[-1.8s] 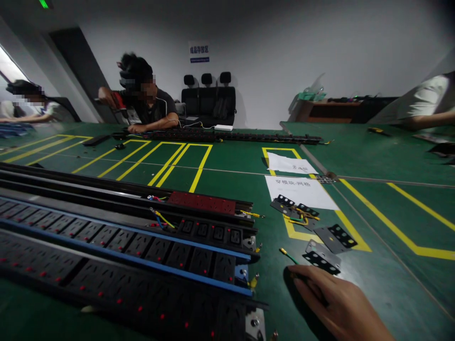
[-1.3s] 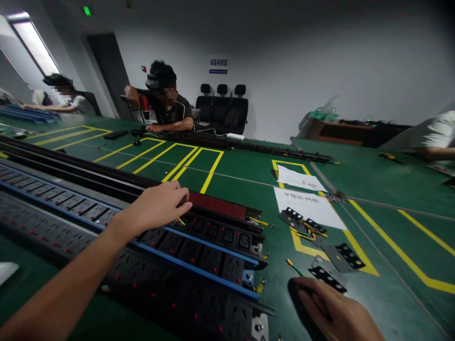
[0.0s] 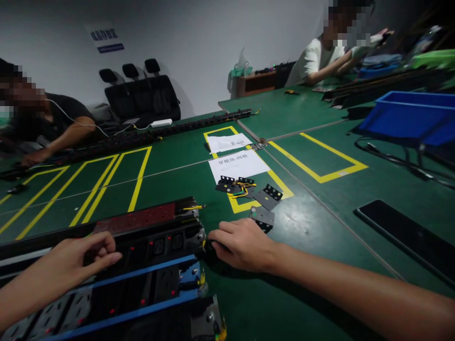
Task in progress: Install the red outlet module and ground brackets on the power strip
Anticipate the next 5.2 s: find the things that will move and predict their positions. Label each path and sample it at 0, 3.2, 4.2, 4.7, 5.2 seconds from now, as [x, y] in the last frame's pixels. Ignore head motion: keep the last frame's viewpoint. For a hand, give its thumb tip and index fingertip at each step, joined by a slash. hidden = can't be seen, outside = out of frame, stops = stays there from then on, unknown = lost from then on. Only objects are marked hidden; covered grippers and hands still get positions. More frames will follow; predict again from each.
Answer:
black four-socket outlet module: [160, 247] [171, 240] [181, 246] [181, 245] [174, 246]
right hand: [215, 244]/[211, 241] [220, 241]/[225, 242] [226, 243]/[230, 249] [221, 242]/[213, 233] [212, 244]/[201, 236]

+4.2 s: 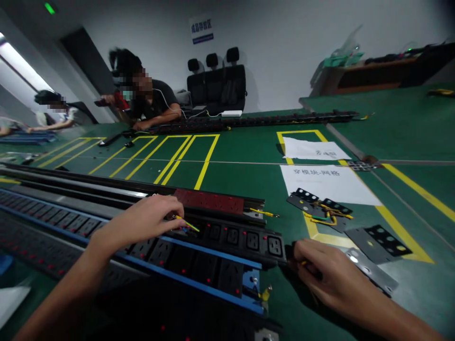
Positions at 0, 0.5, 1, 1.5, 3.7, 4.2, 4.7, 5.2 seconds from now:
black four-socket outlet module: [242, 239] [242, 239] [235, 237] [219, 235] [210, 234] stops
left hand: [186, 222]/[181, 225] [160, 232]/[167, 211] [163, 229]/[169, 212] [164, 230]/[170, 213] [169, 223]/[171, 225] [178, 224]/[193, 220] [182, 217]/[174, 219] [175, 217]/[171, 218]
right hand: [297, 264]/[304, 274] [294, 261]/[284, 246] [285, 258]/[270, 241] [270, 261]/[250, 244] [295, 323]/[288, 276] [277, 321]/[271, 266] unknown

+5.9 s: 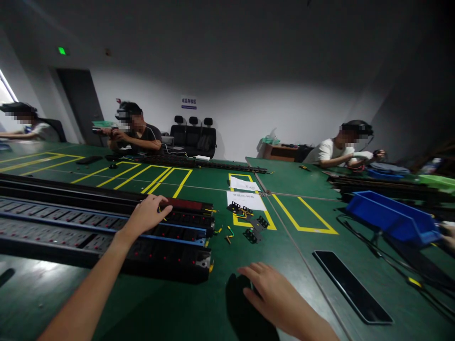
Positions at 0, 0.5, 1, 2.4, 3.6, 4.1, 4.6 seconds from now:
left hand: [170, 208]/[166, 204] [196, 238]/[198, 237] [197, 243]/[198, 231] [203, 286]/[203, 297] [208, 294]/[205, 312] stops
right hand: [250, 288]/[236, 275] [226, 237]/[218, 228] [215, 234]/[206, 221] [238, 244]/[233, 233] [238, 245]/[232, 233] stops

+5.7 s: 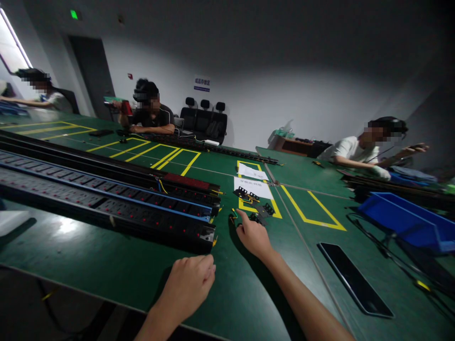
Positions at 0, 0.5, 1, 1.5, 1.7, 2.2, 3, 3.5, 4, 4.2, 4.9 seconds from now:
small yellowish tape scrap: [112, 221] [112, 221] [112, 221] [112, 221] [112, 221] [112, 221] [107, 220] [98, 226] [99, 226] [98, 226] [102, 228]
left hand: [209, 266]/[206, 280] [209, 266]/[206, 280] [209, 266]/[206, 280] [209, 267]/[206, 280] [210, 268]/[206, 281] [210, 269]/[206, 281] [112, 221]/[105, 221] [111, 220]/[111, 221] [113, 220]/[111, 222] [113, 220]/[110, 222] [114, 225]/[109, 223]
right hand: [242, 226]/[238, 211] [242, 226]/[237, 213] [241, 226]/[237, 215] [241, 226]/[236, 217] stops

